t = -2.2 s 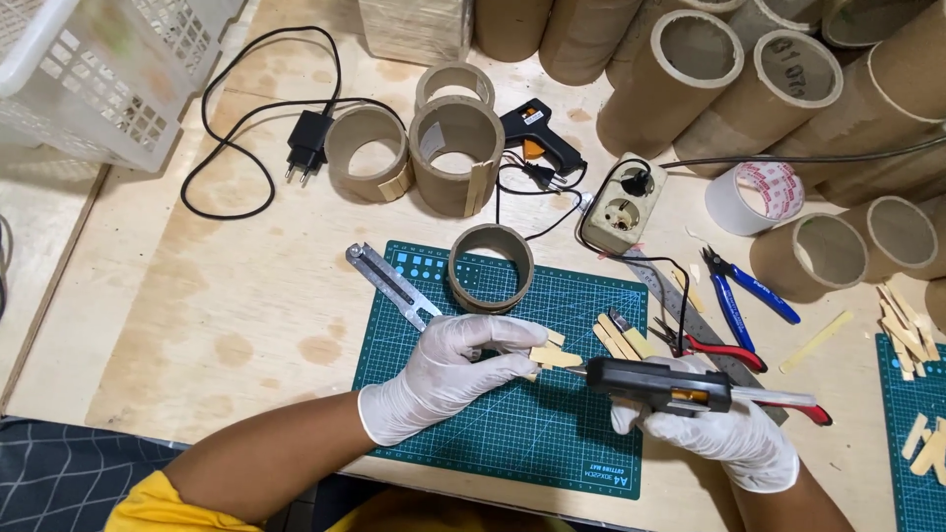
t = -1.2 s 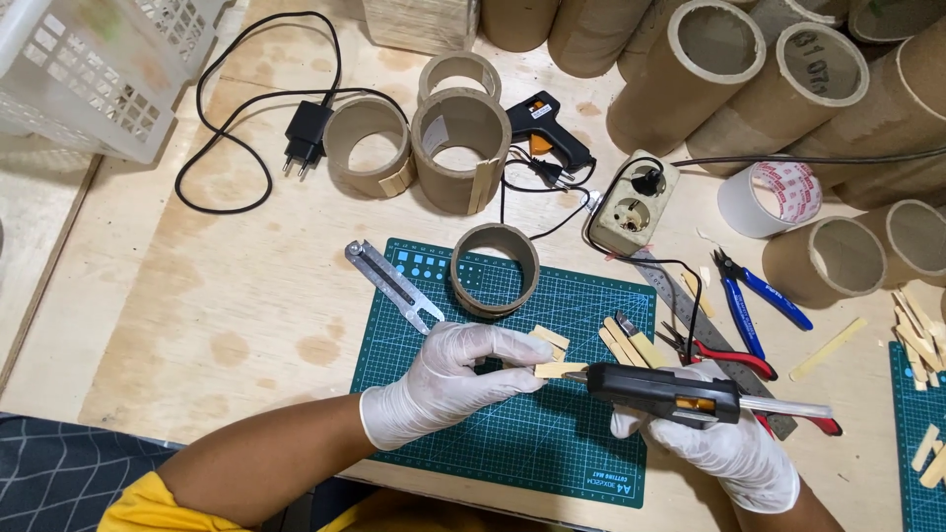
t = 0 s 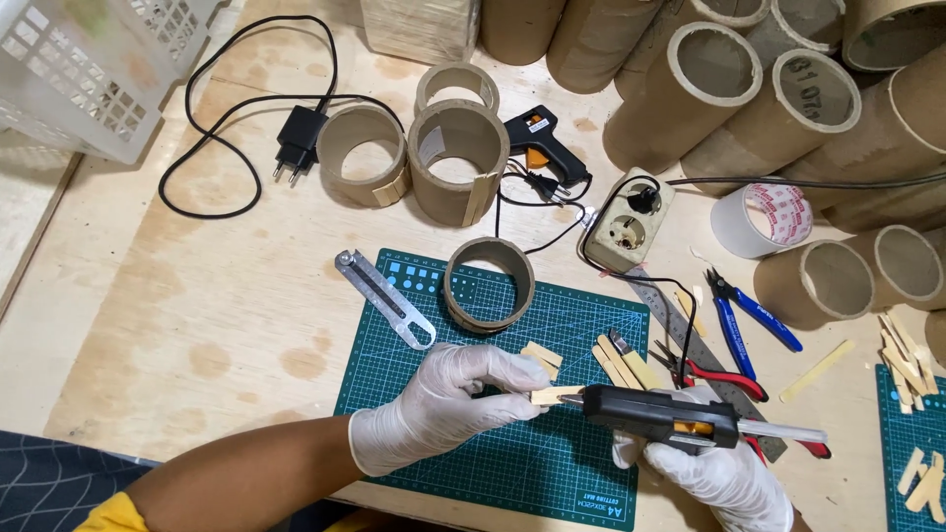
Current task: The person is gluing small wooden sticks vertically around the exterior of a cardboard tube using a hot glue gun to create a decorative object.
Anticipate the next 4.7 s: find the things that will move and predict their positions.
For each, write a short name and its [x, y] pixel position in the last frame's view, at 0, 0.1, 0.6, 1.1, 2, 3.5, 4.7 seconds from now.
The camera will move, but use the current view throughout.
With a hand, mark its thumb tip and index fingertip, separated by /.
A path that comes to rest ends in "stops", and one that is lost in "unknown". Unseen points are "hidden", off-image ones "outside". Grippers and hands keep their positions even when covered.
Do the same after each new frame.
black hot glue gun with glue stick: [661, 415] [661, 414] [662, 415] [661, 414] [651, 409] [884, 299] [884, 299]
small flat wooden stick: [556, 395] [556, 393] [557, 394] [556, 394] [550, 383] [571, 430] [642, 370]
left hand: [533, 407]/[539, 378] [533, 407]/[539, 378] [535, 408]/[538, 381] [530, 404]/[537, 380] [532, 403]/[531, 375] [548, 426]/[562, 396] [536, 357]/[517, 302]
right hand: [651, 446]/[618, 410] [649, 445]/[618, 412] [647, 460]/[628, 411] [651, 444]/[641, 397] [627, 432]/[621, 417] [615, 413]/[595, 395] [668, 372]/[670, 353]

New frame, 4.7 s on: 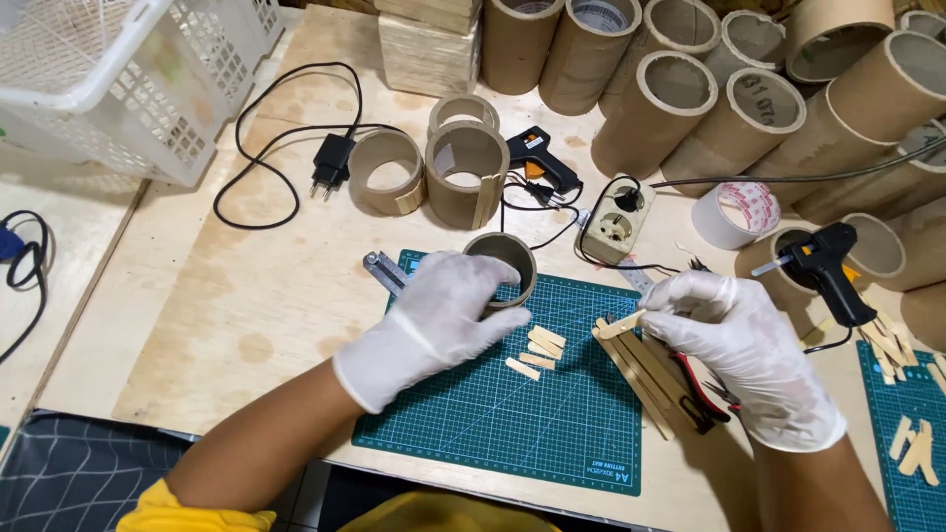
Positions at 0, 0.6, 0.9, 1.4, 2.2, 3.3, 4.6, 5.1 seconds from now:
short cardboard tube with glued wooden sticks: [500, 270] [540, 272] [559, 329] [567, 305] [545, 349] [572, 336] stops
small flat wooden stick: [621, 325] [628, 316] [632, 312] [632, 311] [596, 393] [632, 325] [587, 351] [584, 354]
left hand: [530, 315]/[515, 279] [531, 295]/[537, 278] [540, 306]/[559, 296] [535, 316]/[561, 312] [562, 280]/[578, 259] [569, 357]/[596, 315] [570, 371]/[600, 330] [571, 374]/[595, 325]
right hand: [642, 324]/[642, 310] [673, 307]/[670, 289] [648, 329]/[658, 304] [650, 328]/[660, 303] [608, 393]/[605, 368] [675, 341]/[684, 316] [615, 373]/[617, 351] [618, 373]/[611, 351]

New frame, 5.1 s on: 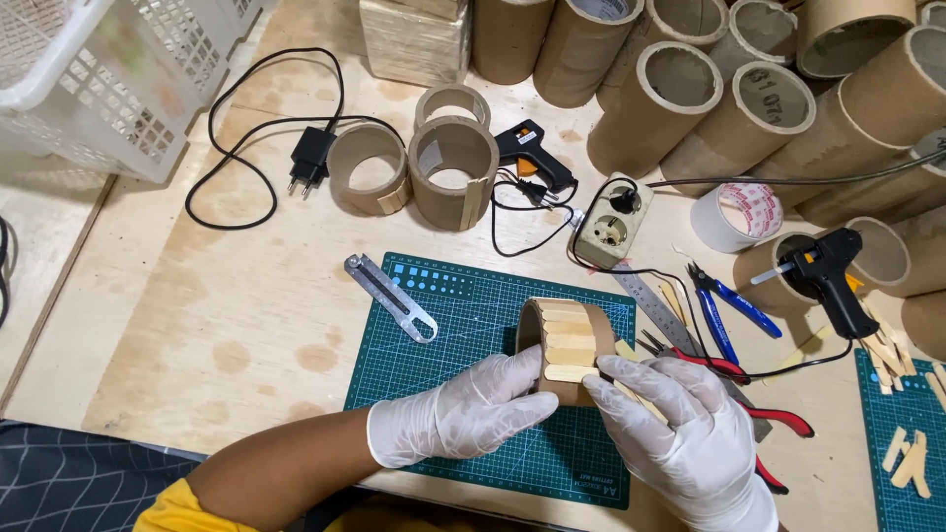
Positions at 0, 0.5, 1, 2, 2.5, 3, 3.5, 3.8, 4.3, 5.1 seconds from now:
short cardboard tube with glued wooden sticks: [566, 349] [566, 345] [566, 347] [565, 342] [567, 330] [567, 333] [575, 338] [577, 338] [572, 336] [572, 330]
left hand: [555, 397]/[583, 341] [555, 394]/[583, 340] [557, 399]/[588, 341] [562, 398]/[587, 341] [568, 401]/[586, 347] [570, 401]/[587, 353] [577, 407]/[604, 362] [576, 406]/[600, 364] [574, 405]/[596, 364] [568, 391]/[595, 348]
right hand: [606, 392]/[598, 371] [582, 391]/[588, 370] [589, 383]/[579, 374] [597, 384]/[583, 365] [590, 379]/[583, 316] [583, 374]/[584, 333] [582, 375]/[578, 332] [582, 376]/[576, 334] [579, 378]/[581, 332] [596, 364]/[588, 320]

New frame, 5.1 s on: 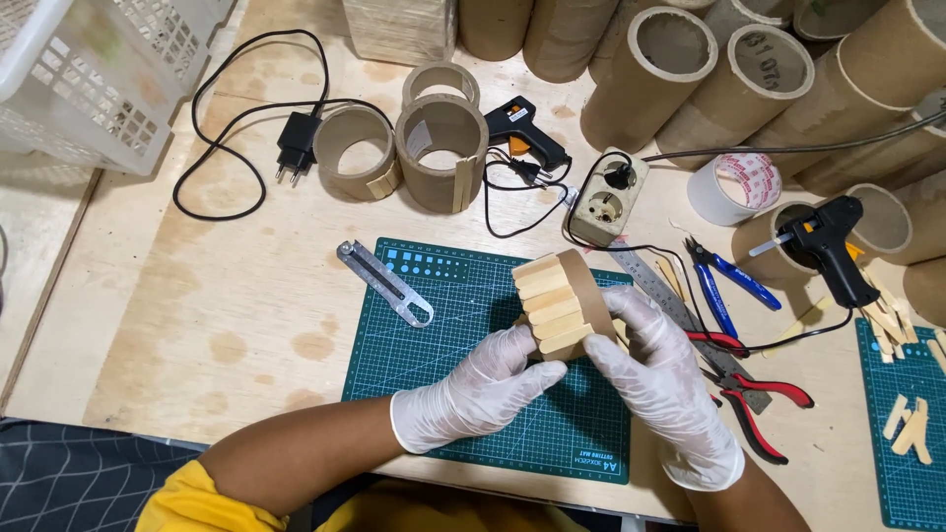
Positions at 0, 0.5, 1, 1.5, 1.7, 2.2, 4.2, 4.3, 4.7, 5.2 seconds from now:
black hot glue gun with glue stick: [829, 241] [829, 241] [829, 241] [829, 241] [829, 241] [829, 241] [658, 363] stops
short cardboard tube with glued wooden sticks: [563, 304] [538, 291] [473, 234] [492, 251] [477, 255] stops
small flat wooden stick: [565, 340] [536, 310] [462, 224] hidden hidden hidden hidden hidden hidden hidden
small flat wooden stick: hidden hidden [526, 328] [539, 324] [574, 301] [582, 311] [534, 303] [534, 301] [541, 302] [537, 308]
left hand: [561, 365]/[588, 322] [515, 337]/[549, 283] [477, 252]/[484, 196] [489, 300]/[500, 283] [465, 300]/[485, 287] [529, 310]/[541, 287] [516, 319]/[513, 288] stops
right hand: [589, 338]/[580, 295] [597, 329]/[574, 291] [539, 343]/[536, 329] [554, 330]/[543, 323] [581, 309]/[570, 298] [595, 333]/[602, 318] [662, 373]/[633, 353] [656, 387]/[649, 350] [659, 353]/[616, 347] [666, 344]/[614, 353]

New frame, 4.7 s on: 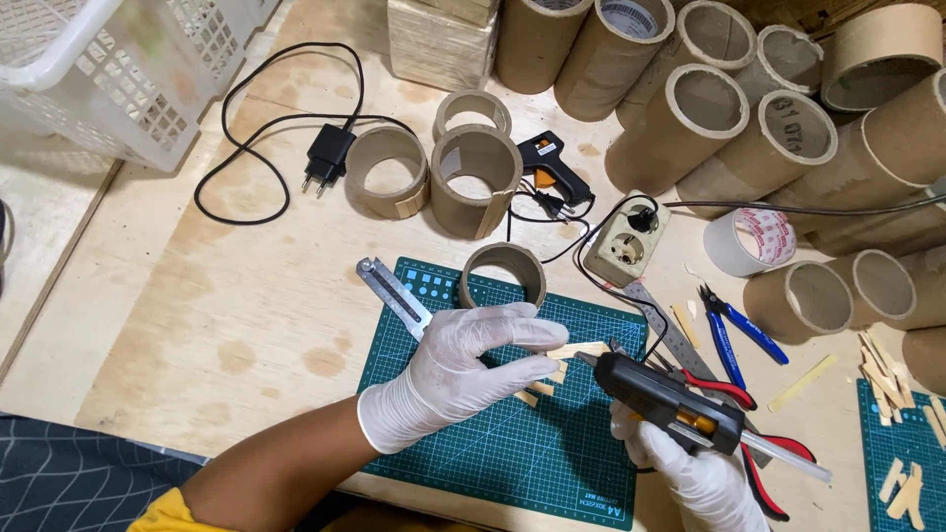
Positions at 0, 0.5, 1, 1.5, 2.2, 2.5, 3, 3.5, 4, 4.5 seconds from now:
right hand: [670, 401]/[628, 391] [677, 392]/[625, 397] [684, 394]/[632, 393] [677, 397]/[633, 403] [675, 396]/[634, 398] [677, 399]/[636, 403] [681, 400]/[641, 401] [669, 405]/[641, 398] [673, 403]/[644, 396] [647, 407]/[668, 384]

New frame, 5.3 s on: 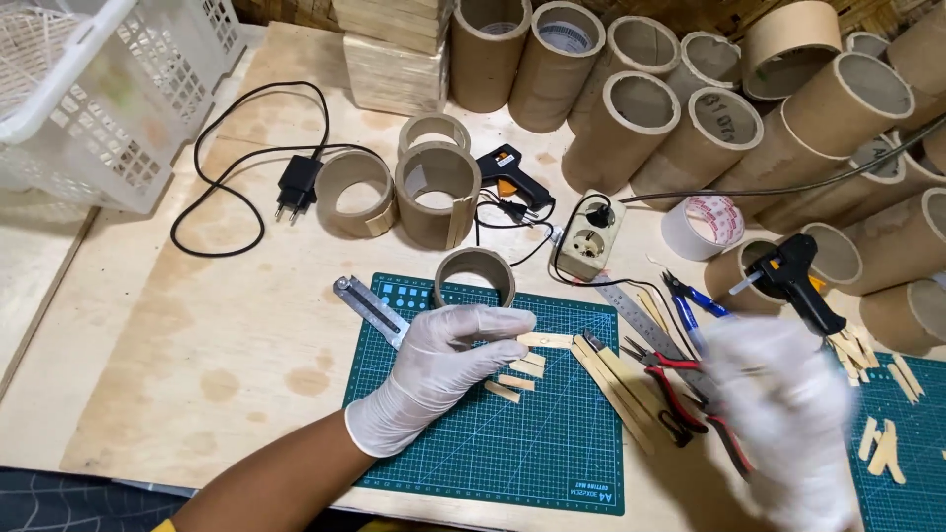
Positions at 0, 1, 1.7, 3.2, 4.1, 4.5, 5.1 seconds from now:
short cardboard tube with glued wooden sticks: [475, 282] [473, 283] [524, 319] [532, 324] stops
small flat wooden stick: [545, 340] [573, 346] [550, 348] [524, 330] [526, 337] stops
left hand: [524, 351]/[529, 321] [492, 324]/[487, 278] [535, 357]/[537, 297] [537, 350]/[538, 295] [523, 349]/[540, 295] stops
right hand: [711, 343]/[720, 327] [600, 343]/[606, 343] [571, 350]/[572, 356] [551, 321]/[545, 318] [553, 343]/[537, 332] stops

